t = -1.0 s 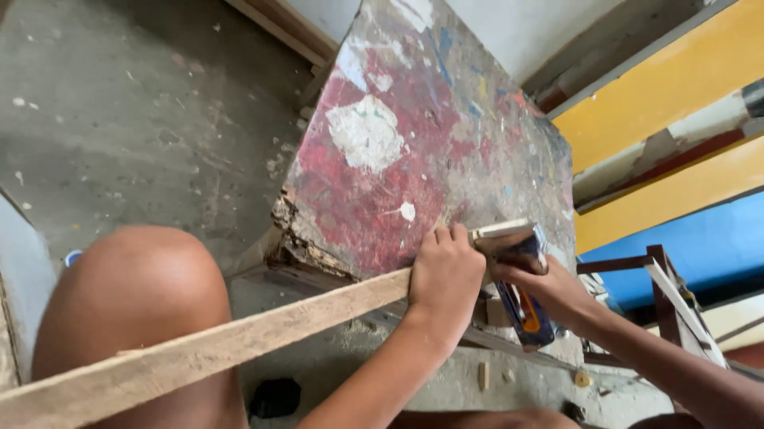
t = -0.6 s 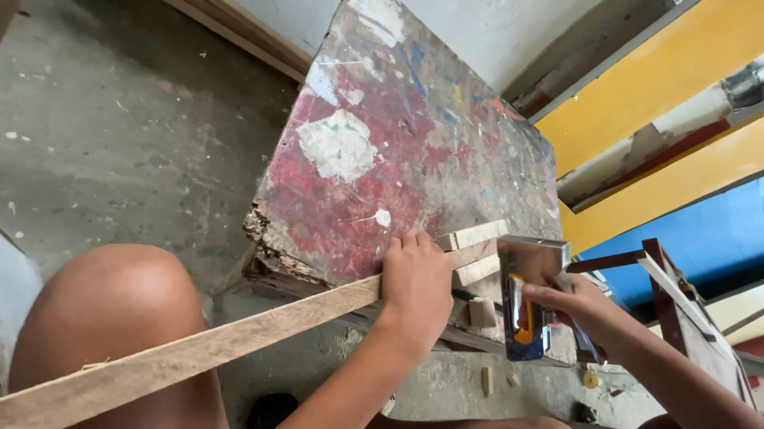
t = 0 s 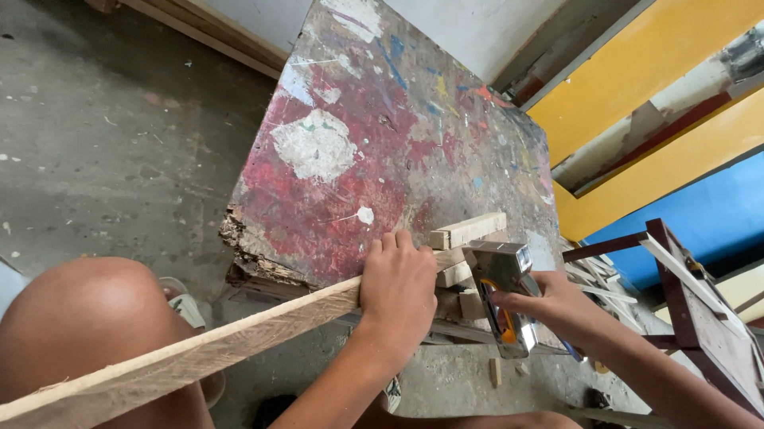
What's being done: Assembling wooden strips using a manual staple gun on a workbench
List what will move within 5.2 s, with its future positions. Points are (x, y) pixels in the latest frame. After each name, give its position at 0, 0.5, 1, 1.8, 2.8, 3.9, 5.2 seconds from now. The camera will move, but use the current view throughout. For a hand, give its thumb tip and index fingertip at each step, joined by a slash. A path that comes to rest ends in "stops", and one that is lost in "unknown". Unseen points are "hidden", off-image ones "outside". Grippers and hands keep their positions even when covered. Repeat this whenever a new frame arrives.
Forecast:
metal staple gun with orange grip: (504, 294) (498, 294) (488, 288) (490, 281) (486, 286) (487, 286) (495, 281)
left hand: (425, 291)/(413, 270) (422, 287)/(415, 268) (419, 267)/(416, 266) (420, 264)/(415, 270) (419, 269)/(412, 268) (416, 265)/(411, 269) (428, 276)/(413, 263)
right hand: (493, 297)/(502, 311) (484, 295)/(493, 304) (466, 291)/(486, 298) (473, 289)/(494, 299) (464, 283)/(488, 290) (467, 288)/(503, 287) (475, 265)/(493, 287)

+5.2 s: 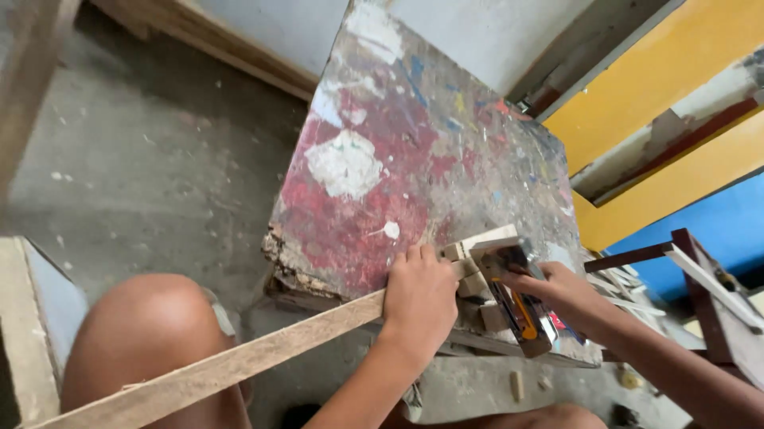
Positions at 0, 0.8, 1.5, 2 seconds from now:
long wooden strip with blocks on its end: (298, 338) (357, 309) (367, 321) (371, 306)
metal staple gun with orange grip: (518, 294) (572, 363) (587, 360) (579, 360)
left hand: (452, 289)/(438, 276) (454, 286)/(458, 268) (451, 311)/(447, 289) (446, 290)/(457, 262)
right hand: (499, 279)/(517, 301) (588, 369)/(556, 359) (607, 366)/(580, 350) (605, 365)/(571, 367)

